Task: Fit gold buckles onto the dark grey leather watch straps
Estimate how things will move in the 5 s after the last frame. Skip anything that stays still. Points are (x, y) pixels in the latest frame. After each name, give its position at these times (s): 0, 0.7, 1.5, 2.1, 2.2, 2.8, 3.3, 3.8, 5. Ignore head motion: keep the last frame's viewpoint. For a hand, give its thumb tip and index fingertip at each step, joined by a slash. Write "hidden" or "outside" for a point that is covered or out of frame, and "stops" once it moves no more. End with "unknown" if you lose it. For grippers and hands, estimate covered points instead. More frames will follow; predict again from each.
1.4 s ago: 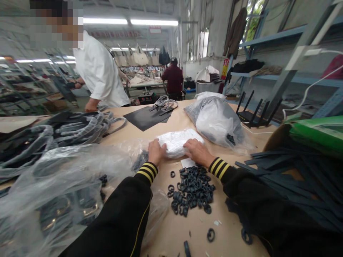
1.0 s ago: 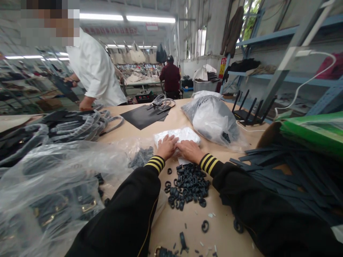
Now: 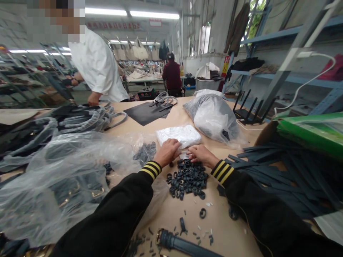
left hand: (181, 151)/(182, 145) (180, 137)/(178, 141) (181, 141)/(179, 145) (179, 138)/(179, 140) (182, 140)/(182, 135) (184, 140)/(180, 133) (184, 141)/(180, 133) (184, 144)/(184, 141) (184, 142)/(184, 140)
right hand: (190, 149)/(189, 154) (178, 143)/(179, 148) (181, 144)/(179, 145) (178, 145)/(177, 153) (180, 146)/(179, 155) (187, 150)/(185, 159) (191, 146)/(193, 154) (195, 141)/(192, 148) (188, 152)/(188, 152)

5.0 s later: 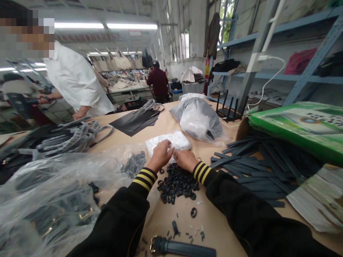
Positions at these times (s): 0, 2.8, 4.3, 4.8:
white tissue-wrapped bundle: hidden (171, 146) (180, 152) (190, 155)
left hand: (170, 147)/(170, 145) (150, 142)/(149, 142) unknown
right hand: (176, 156)/(176, 156) (154, 156)/(160, 143) (177, 163)/(177, 145) (200, 172)/(198, 151)

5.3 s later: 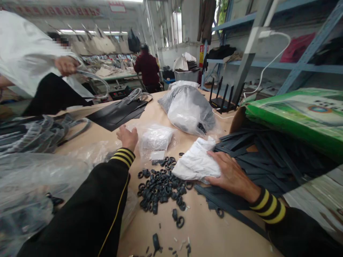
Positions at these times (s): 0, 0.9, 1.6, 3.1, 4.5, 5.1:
left hand: (140, 124)/(138, 121) (179, 166)/(179, 168) (164, 158)/(164, 155) (174, 164)/(172, 162) (175, 165)/(177, 163) (181, 179)/(184, 175)
right hand: (208, 177)/(208, 154) (209, 127)/(211, 137) (172, 155)/(171, 159) (174, 114)/(171, 119) (234, 120)/(223, 117) (192, 175)/(191, 168)

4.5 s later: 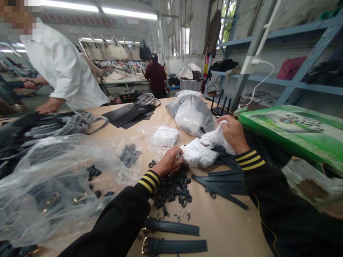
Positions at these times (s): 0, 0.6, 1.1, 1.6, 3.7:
white tissue-wrapped bundle: (199, 153) (202, 155) (203, 155) (206, 157) (195, 160)
left hand: (180, 157)/(182, 156) (184, 168)/(187, 166) (183, 155)/(184, 160) (187, 156)/(185, 155) (178, 163)/(174, 155)
right hand: (226, 125)/(218, 122) (193, 165)/(192, 160) (185, 158)/(185, 160) (196, 163)/(192, 166) (179, 155)/(179, 160)

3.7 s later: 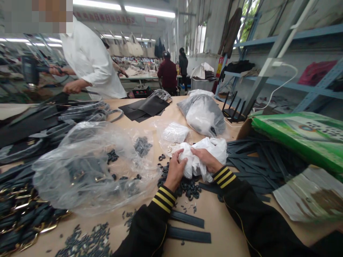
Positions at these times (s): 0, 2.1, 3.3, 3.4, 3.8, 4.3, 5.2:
white tissue wrapping sheet: (191, 160) (190, 138) (183, 150) (181, 150) (180, 146) (185, 140) (183, 134)
left hand: (188, 158)/(184, 150) (173, 156)/(177, 152) (178, 150)/(181, 150) (176, 149)/(177, 149) (170, 144)/(170, 142) (182, 144)/(182, 141) (166, 135)/(166, 132)
right hand: (190, 150)/(189, 155) (199, 98)/(200, 109) (182, 141)/(184, 146) (183, 141)/(185, 144) (183, 146)/(186, 148) (186, 125)/(186, 127) unknown

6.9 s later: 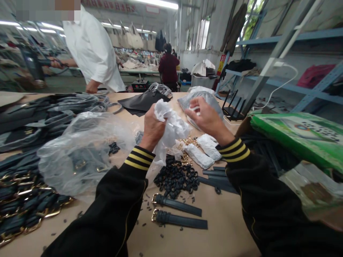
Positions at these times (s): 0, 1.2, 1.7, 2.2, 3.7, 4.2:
white tissue-wrapped bundle: (204, 151) (204, 151) (204, 151) (204, 151) (206, 146) (211, 148)
white tissue wrapping sheet: (170, 127) (174, 120) (162, 122) (167, 122) (166, 145) (173, 143)
right hand: (183, 119)/(185, 114) (198, 105)/(199, 110) (194, 147)/(196, 145) (195, 118)/(197, 124) (199, 140)/(201, 141) (197, 115)/(201, 117)

